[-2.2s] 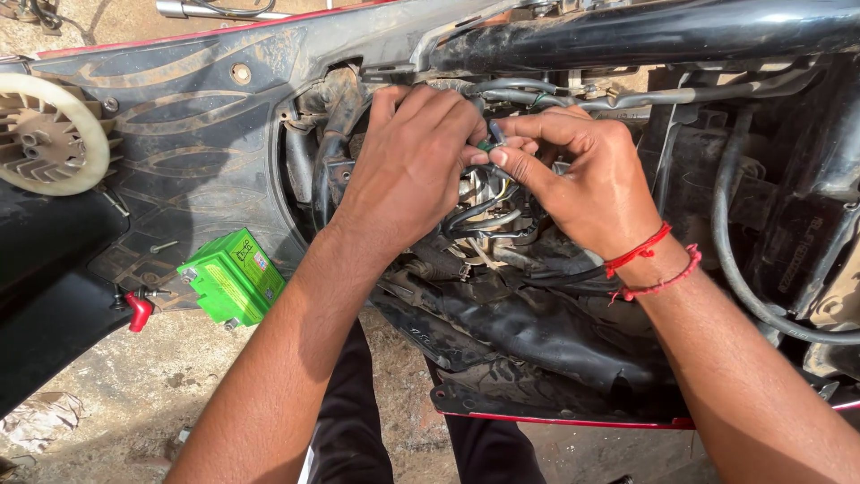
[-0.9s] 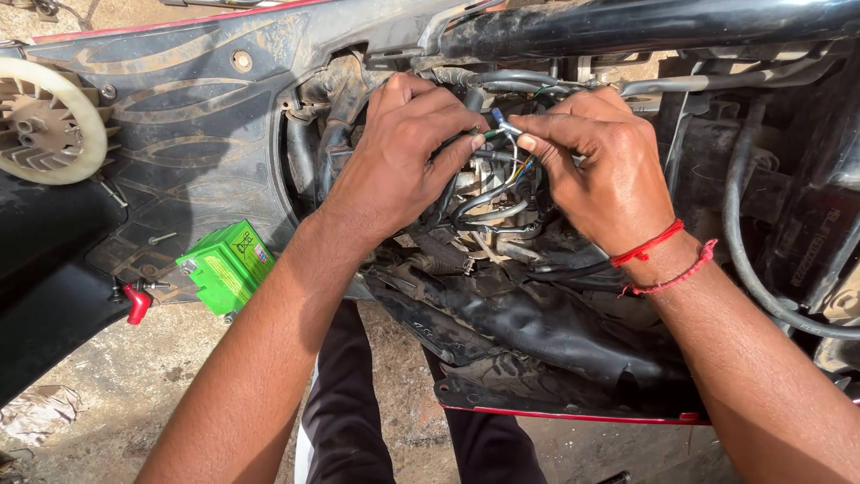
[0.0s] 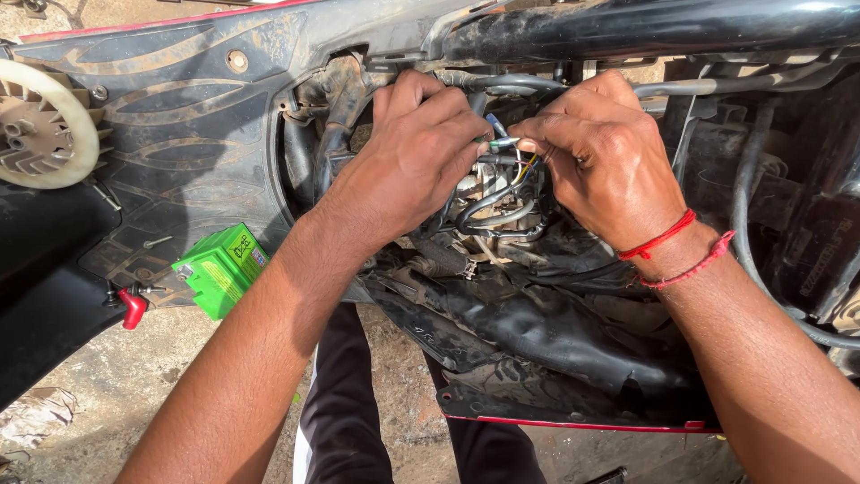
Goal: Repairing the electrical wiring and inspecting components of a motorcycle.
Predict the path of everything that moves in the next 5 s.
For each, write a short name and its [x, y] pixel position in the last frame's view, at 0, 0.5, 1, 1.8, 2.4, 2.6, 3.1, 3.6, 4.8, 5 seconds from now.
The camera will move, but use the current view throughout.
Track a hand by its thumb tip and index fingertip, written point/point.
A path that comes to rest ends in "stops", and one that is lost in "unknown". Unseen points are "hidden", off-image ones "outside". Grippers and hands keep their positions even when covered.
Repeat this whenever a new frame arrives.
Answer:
bundle of colored wires with connectors: [504, 148] [502, 146] [494, 152] [503, 143] [499, 157] [499, 159] [498, 161] [500, 150] [475, 167] [479, 173]
left hand: [480, 155]/[487, 130] [481, 152]/[484, 131] [469, 144]/[479, 133] [478, 142]/[482, 124] [478, 153]/[483, 143] [478, 154]/[484, 145] [475, 151]/[485, 146] [483, 150]/[489, 132] [455, 161]/[457, 118] [447, 180]/[435, 110]
right hand: [534, 146]/[516, 132] [529, 148]/[515, 136] [523, 148]/[510, 144] [536, 144]/[514, 120] [516, 154]/[512, 142] [520, 153]/[510, 143] [520, 156]/[509, 149] [511, 155]/[505, 139] [504, 194]/[501, 131] [508, 206]/[505, 149]

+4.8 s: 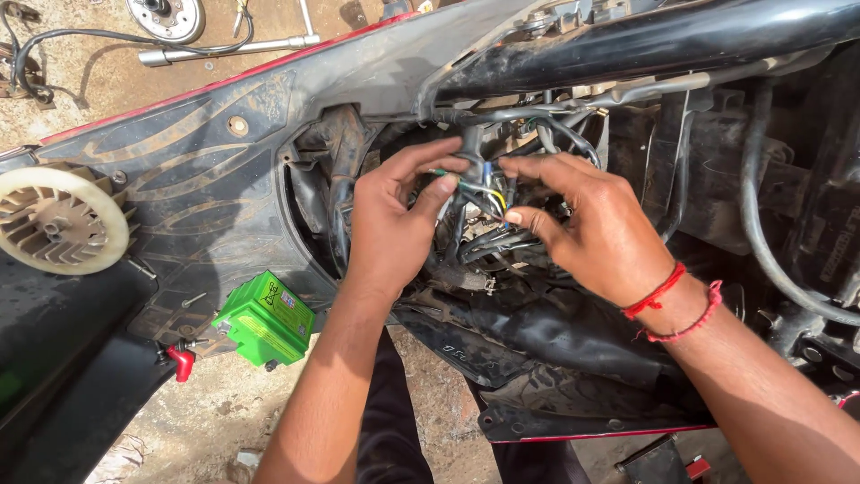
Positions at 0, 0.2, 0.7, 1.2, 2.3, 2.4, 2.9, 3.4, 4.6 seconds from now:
bundle of colored wires with connectors: [481, 191] [485, 196] [509, 201] [505, 173] [496, 182] [494, 187] [488, 191] [509, 189] [504, 194]
left hand: [462, 186]/[463, 148] [456, 204]/[443, 142] [473, 200]/[471, 175] [468, 153]/[468, 145] [476, 160]/[476, 143] [478, 156]/[474, 136] [483, 168]/[484, 149] [489, 187]/[499, 165] [481, 186]/[480, 175]
right hand: [509, 215]/[504, 158] [513, 225]/[508, 174] [545, 224]/[540, 189] [493, 187]/[498, 167] [520, 223]/[510, 177] [515, 224]/[504, 194] [506, 216]/[500, 176] [541, 179]/[539, 170] [522, 183]/[517, 177]

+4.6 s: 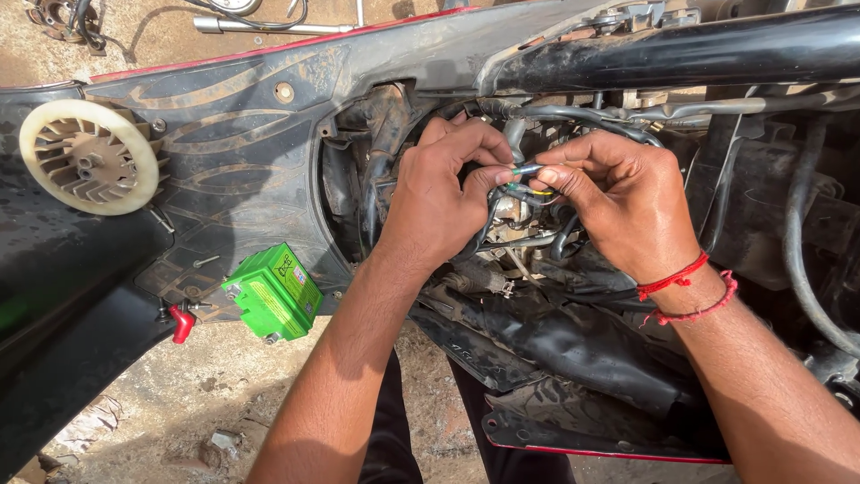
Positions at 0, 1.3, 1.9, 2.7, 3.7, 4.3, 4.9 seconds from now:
bundle of colored wires with connectors: [527, 180] [528, 183] [525, 190] [524, 192] [524, 196] [524, 184] [520, 156]
left hand: [503, 171]/[503, 159] [523, 172]/[527, 155] [519, 187]/[521, 169] [524, 194]/[540, 146] [468, 201]/[485, 165] [490, 180]/[486, 162] [454, 154]/[472, 124]
right hand: [545, 170]/[540, 163] [543, 163]/[539, 156] [532, 174]/[532, 168] [530, 179]/[531, 171] [551, 222]/[547, 165] [548, 216]/[543, 183] [546, 173]/[540, 154]

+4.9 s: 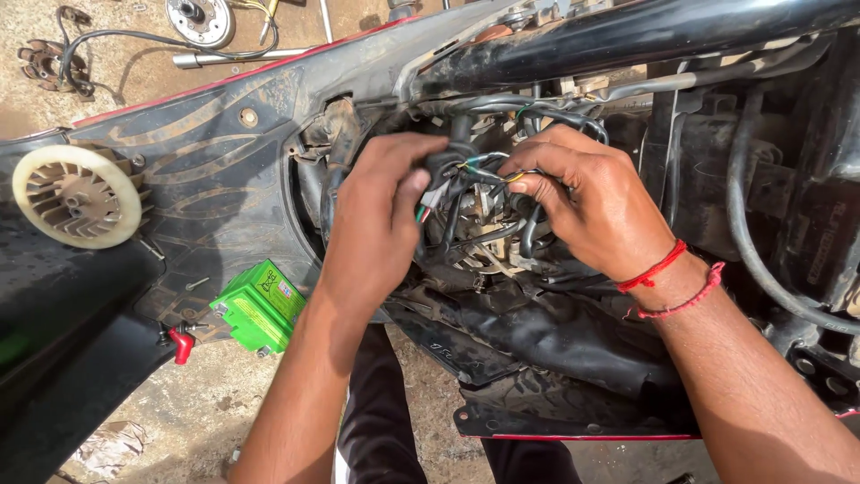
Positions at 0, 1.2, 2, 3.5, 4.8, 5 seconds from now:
bundle of colored wires with connectors: [486, 171] [470, 176] [476, 183] [480, 186] [473, 193] [475, 196]
left hand: [426, 171]/[440, 143] [423, 159]/[426, 155] [443, 188]/[433, 175] [472, 200]/[471, 193] [450, 208]/[447, 180] [452, 202]/[456, 184]
right hand: [513, 185]/[505, 168] [495, 209]/[491, 156] [520, 189]/[509, 169] [508, 203]/[497, 178] [495, 203]/[511, 187] [482, 210]/[505, 188]

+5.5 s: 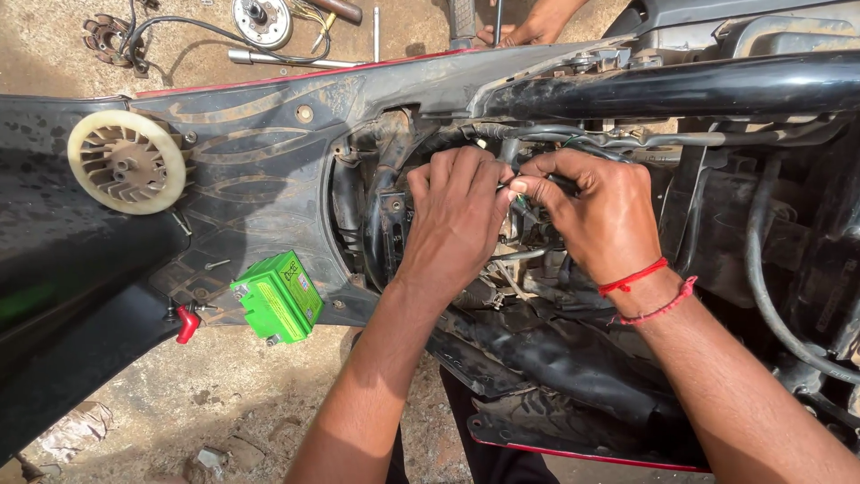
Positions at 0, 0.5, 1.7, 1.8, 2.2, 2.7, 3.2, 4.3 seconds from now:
bundle of colored wires with connectors: [516, 190] [518, 188] [526, 213] [527, 207] [529, 199] [528, 201] [528, 203] [522, 205]
left hand: [511, 195]/[507, 171] [520, 200]/[511, 171] [489, 196]/[507, 185] [492, 193]/[510, 182] [490, 191]/[510, 180] [489, 195]/[509, 184] [493, 194]/[509, 188] [498, 202]/[511, 194]
right hand: [518, 185]/[530, 168] [528, 176]/[539, 177] [560, 229]/[556, 207] [560, 218]/[553, 201] [554, 195]/[549, 178] [553, 196]/[545, 179] [549, 195]/[541, 179] [543, 200]/[528, 186]

